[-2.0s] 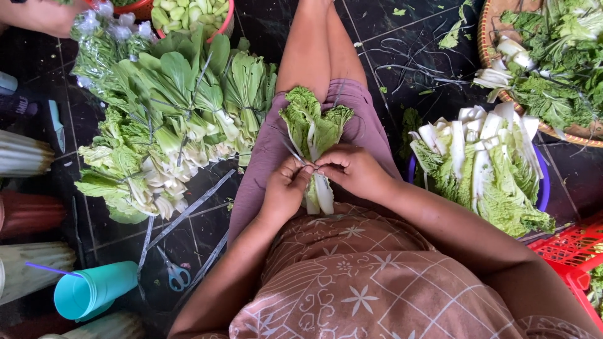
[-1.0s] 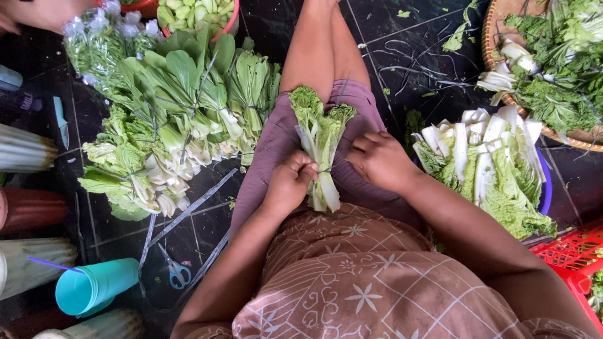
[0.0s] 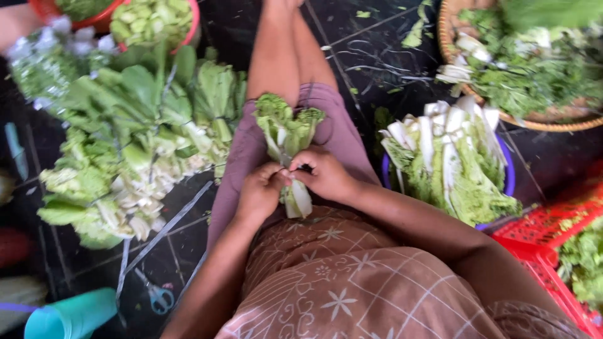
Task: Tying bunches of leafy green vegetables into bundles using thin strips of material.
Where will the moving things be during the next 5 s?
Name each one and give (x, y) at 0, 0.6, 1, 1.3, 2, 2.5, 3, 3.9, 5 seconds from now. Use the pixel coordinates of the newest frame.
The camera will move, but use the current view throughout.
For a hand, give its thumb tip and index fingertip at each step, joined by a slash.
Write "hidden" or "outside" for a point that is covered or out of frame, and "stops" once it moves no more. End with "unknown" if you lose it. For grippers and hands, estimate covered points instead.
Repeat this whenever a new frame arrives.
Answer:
napa cabbage bunch with white stems: (290, 149) (289, 144) (289, 143) (290, 144) (289, 145) (282, 143) (266, 129) (95, 177) (133, 189)
thin grey tie strip: (287, 171) (285, 166) (284, 164) (286, 171) (290, 166) (285, 164) (275, 161) hidden hidden
left hand: (288, 171)/(290, 175) (284, 183)/(270, 159) (284, 183)/(277, 160) (281, 179)/(273, 158) (291, 175)/(288, 175) (273, 170)/(271, 167) (248, 155)/(248, 161) (126, 196)/(110, 189) (290, 173)/(292, 168)
right hand: (289, 175)/(290, 168) (289, 169)/(290, 170) (291, 168)/(295, 172) (293, 172)/(299, 175) (295, 171)/(291, 172) (301, 161)/(297, 151) (291, 205)/(282, 199) (322, 205)/(315, 186) (457, 159)/(471, 153)

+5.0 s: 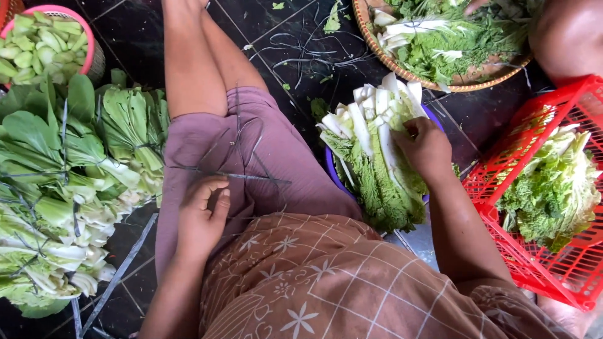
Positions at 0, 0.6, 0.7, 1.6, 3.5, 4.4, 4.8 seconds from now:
leafy napa cabbage bunch: hidden hidden hidden (396, 133) (521, 140) (382, 135) (407, 96)
left hand: (226, 190)/(227, 185) (228, 191)/(230, 187) (227, 191)/(229, 186) (228, 191)/(228, 186) (227, 193)/(227, 185) (190, 219)/(175, 200) (254, 229)/(306, 215)
right hand: (394, 135)/(406, 127) (376, 162)/(399, 141) (379, 158)/(401, 140) (380, 144)/(401, 125) (583, 77)/(553, 63) (370, 114)/(378, 100) (398, 85)/(372, 83)

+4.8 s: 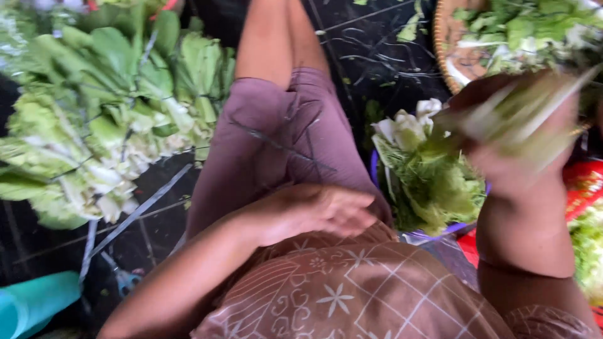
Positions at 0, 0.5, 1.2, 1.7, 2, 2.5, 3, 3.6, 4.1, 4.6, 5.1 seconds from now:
leafy napa cabbage bunch: (514, 118) (309, 133) (307, 141) (228, 103) (216, 96) (203, 112) (370, 168) (315, 158) (298, 148) (286, 144) (292, 137)
thin grey tie strip: (278, 146) (278, 146) (278, 146) (280, 144) (293, 139) (325, 123) (307, 155) (335, 182) (324, 189) (338, 184) (348, 193)
left hand: (329, 199)/(369, 203) (291, 143)/(310, 151) (341, 195)/(303, 151) (266, 145)/(262, 137) (262, 145)/(251, 113) (250, 180)/(253, 136) (338, 223)/(336, 191) (313, 213)/(296, 154) (308, 187)/(282, 161) (303, 177)/(284, 162) (308, 170)/(280, 156)
right hand: (514, 103)/(476, 97) (325, 180)/(295, 173) (353, 198)/(303, 156) (285, 152)/(289, 141) (297, 146)/(296, 146) (331, 132)/(327, 131) (294, 169)/(296, 166) (318, 190)/(312, 182) (316, 197)/(312, 186) (338, 191)/(335, 187) (346, 197)/(334, 190)

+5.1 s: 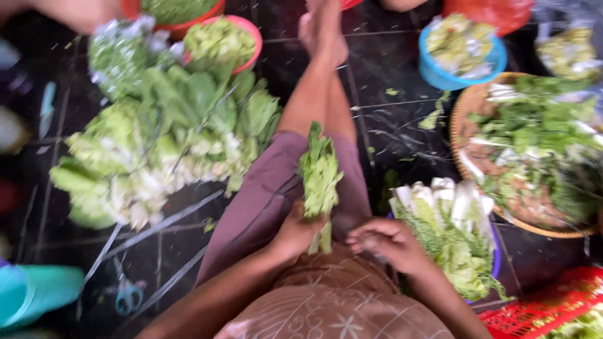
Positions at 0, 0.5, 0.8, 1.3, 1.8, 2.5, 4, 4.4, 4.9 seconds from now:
leafy napa cabbage bunch: (320, 184) (324, 190) (325, 194) stops
thin grey tie strip: (363, 241) (332, 220) (329, 209) (332, 211) (322, 212) (314, 200) (317, 206) (321, 210) (310, 207)
left hand: (330, 214)/(306, 199) (328, 216)/(315, 202) (319, 209)/(314, 203) (325, 208)/(325, 203) (323, 214)/(321, 214) (326, 203)/(328, 213) (324, 212)/(328, 210) (319, 210)/(325, 209) (314, 207)/(318, 207)
right hand: (363, 241)/(353, 233) (320, 224)/(318, 219) (323, 212)/(325, 209) (328, 213)/(329, 211) (321, 211)/(316, 210) (321, 215)/(323, 214) (331, 215)/(328, 203) (329, 216)/(331, 213) (345, 209)/(344, 212)

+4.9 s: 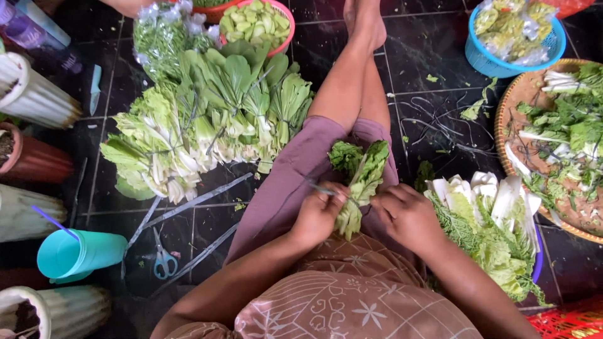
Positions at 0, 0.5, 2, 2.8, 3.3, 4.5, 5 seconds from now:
leafy napa cabbage bunch: (358, 184) (352, 186) (352, 185) (353, 182) (354, 185) (349, 161) (154, 104)
thin grey tie strip: (339, 196) (346, 196) (345, 193) (345, 197) (352, 201) (336, 164) (156, 107)
left hand: (343, 195)/(347, 196) (354, 198)/(353, 199) (346, 194)/(347, 198) (341, 204)/(336, 167) (344, 205)/(343, 206) (330, 178)/(327, 179) (149, 139)/(127, 143)
right hand: (374, 200)/(373, 203) (371, 202)/(372, 200) (351, 206)/(353, 198) (349, 200)/(349, 199) (356, 203)/(352, 203) (418, 190)/(416, 183) (410, 190)/(409, 184)

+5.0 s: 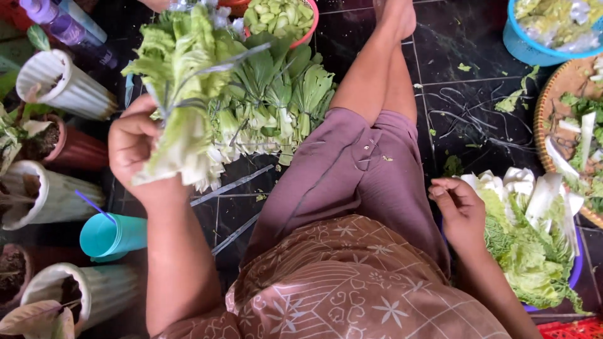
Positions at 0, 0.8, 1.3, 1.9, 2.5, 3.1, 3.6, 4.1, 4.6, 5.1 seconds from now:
leafy napa cabbage bunch: (184, 99) (232, 123) (171, 93) (188, 148) stops
thin grey tie strip: (187, 102) (224, 130) (203, 147) (192, 157) stops
long thin dark tie strip: (320, 179) (320, 179) (320, 179) (320, 179) (320, 179) (387, 202) (383, 195) stops
single napa cabbage leaf: hidden hidden hidden hidden hidden hidden (558, 206) outside hidden hidden
handful of loose cabbage leaves: hidden hidden hidden hidden hidden hidden (493, 223) (493, 223) (492, 208) (499, 206)
left hand: (179, 133)/(160, 136) (228, 147)/(211, 144) (150, 112)/(149, 115) (263, 167)/(261, 156) (285, 153)/(280, 156) (355, 208)/(353, 201) (343, 202)/(345, 175) (349, 204)/(353, 181) (350, 210)/(355, 190) (349, 211)/(355, 190)
right hand: (438, 188)/(436, 181) (415, 169)/(404, 170) (388, 192)/(384, 185) (380, 198)/(392, 166) (378, 199)/(401, 156) (412, 205)/(405, 200) (541, 212)/(571, 213) outside (456, 221)/(493, 196) (481, 230)/(508, 211)

